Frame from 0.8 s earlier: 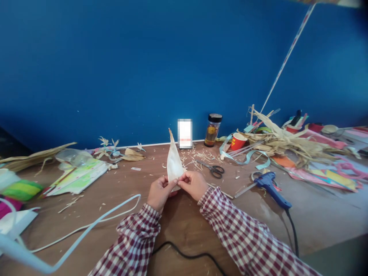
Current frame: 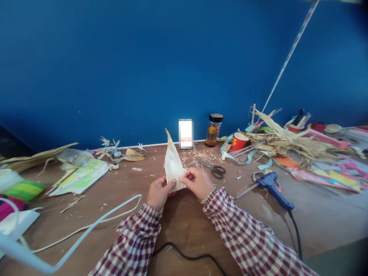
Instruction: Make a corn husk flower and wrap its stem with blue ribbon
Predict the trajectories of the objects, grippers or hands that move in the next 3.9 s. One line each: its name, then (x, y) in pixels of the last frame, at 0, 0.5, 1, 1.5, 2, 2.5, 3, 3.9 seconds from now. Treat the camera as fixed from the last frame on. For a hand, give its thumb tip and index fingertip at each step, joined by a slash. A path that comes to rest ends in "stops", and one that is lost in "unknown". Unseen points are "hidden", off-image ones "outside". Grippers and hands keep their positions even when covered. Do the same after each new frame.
pale corn husk: (173, 164) (182, 171) (183, 171) (184, 171) (183, 172) (182, 172) stops
left hand: (178, 179)/(177, 178) (185, 185)/(184, 184) (188, 191)/(186, 186) (188, 193)/(186, 188) (187, 190)/(186, 188) (186, 187)/(183, 180) (186, 188)/(184, 181) (182, 185)/(181, 185)
right hand: (181, 178)/(185, 179) (181, 181)/(182, 172) (181, 181)/(183, 171) (182, 182)/(182, 172) stops

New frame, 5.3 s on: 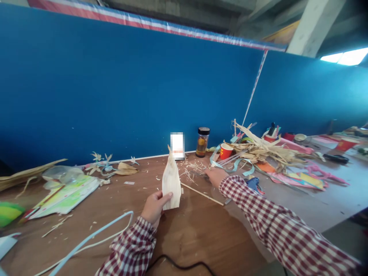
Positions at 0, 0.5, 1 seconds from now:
black-handled scissors: (205, 176) (212, 177) (204, 195)
right hand: (211, 179)/(206, 176) (215, 183)/(210, 176) (201, 204)/(198, 201)

